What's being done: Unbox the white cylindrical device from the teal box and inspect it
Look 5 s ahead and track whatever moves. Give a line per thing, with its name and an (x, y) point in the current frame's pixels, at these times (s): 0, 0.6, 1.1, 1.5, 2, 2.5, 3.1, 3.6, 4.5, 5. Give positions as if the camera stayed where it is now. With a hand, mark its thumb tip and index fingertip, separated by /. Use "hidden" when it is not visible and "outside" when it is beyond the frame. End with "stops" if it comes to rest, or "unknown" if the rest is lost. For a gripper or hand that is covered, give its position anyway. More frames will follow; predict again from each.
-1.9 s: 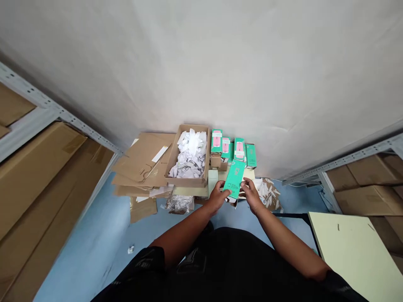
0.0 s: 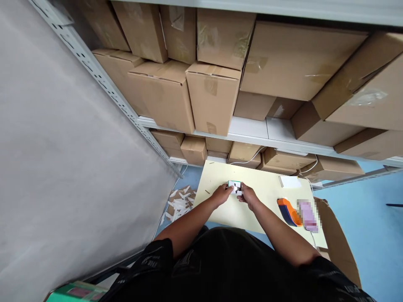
teal cardboard box: (234, 188) (238, 180) (237, 185) (238, 183) (239, 183) (239, 183) (238, 186) (235, 188) stops
white cylindrical device: hidden hidden (239, 182) (239, 182) (239, 180) (239, 178) (240, 181) (249, 172) (254, 173) (238, 186)
left hand: (234, 186)/(233, 188) (238, 181)/(231, 179) (226, 183)/(226, 177) (233, 185)/(235, 181) (239, 186)/(237, 177) (240, 188)/(234, 181) (239, 188)/(234, 181) (245, 168)/(239, 165) (252, 167)/(240, 153) (236, 174)/(240, 171)
right hand: (241, 181)/(238, 188) (242, 182)/(243, 188) (244, 185)/(243, 189) (242, 191)/(243, 186) (244, 180)/(243, 184) (241, 180)/(243, 185) (235, 194)/(238, 178) (237, 194)/(239, 182) (252, 183)/(253, 171) (241, 194)/(237, 185)

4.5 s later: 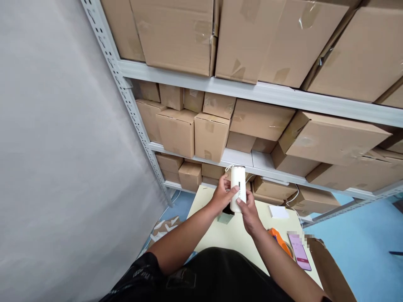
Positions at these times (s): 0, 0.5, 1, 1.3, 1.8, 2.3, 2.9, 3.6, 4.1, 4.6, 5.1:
white cylindrical device: (238, 189) (225, 197) (238, 201) (250, 200) (259, 202) (268, 203) (268, 203) (265, 203) (259, 205) (258, 205) (254, 206)
left hand: (237, 184)/(229, 174) (224, 188)/(228, 188) (235, 195)/(233, 190) (249, 202)/(243, 198) (257, 198)/(248, 195) (262, 196)/(258, 193) (261, 196)/(260, 192) (261, 200)/(260, 195) (256, 203)/(252, 196) (258, 202)/(253, 197) (255, 201)/(250, 197)
right hand: (238, 198)/(240, 190) (228, 207)/(226, 201) (238, 211)/(236, 208) (242, 216)/(249, 208) (260, 219)/(258, 213) (301, 245)/(297, 238) (296, 236)/(293, 230) (264, 215)/(258, 214) (258, 213)/(253, 212) (258, 211)/(252, 212) (255, 209)/(250, 209)

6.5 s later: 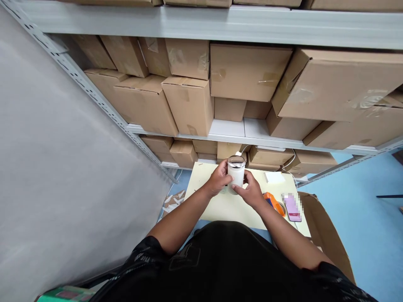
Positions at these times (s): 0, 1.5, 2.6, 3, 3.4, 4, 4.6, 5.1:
white cylindrical device: (236, 172) (229, 174) (229, 175) (228, 180) stops
left hand: (235, 178)/(236, 161) (222, 186)/(221, 177) (224, 188)/(222, 175) (224, 188)/(223, 176) (224, 188)/(223, 176) (225, 188)/(223, 176) (224, 188)/(220, 174) (224, 187)/(217, 175)
right hand: (233, 186)/(238, 172) (227, 179)/(230, 172) (228, 180)/(231, 171) (227, 187)/(228, 178) (224, 186)/(228, 179) (226, 185)/(224, 174) (225, 186)/(222, 174) (232, 181)/(234, 176)

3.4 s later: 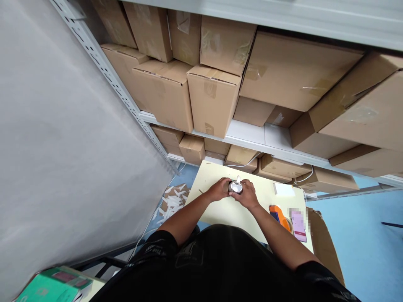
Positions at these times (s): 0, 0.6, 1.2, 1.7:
right hand: (233, 192)/(237, 186) (235, 192)/(235, 180) (234, 193)/(232, 179) (241, 189)/(244, 184)

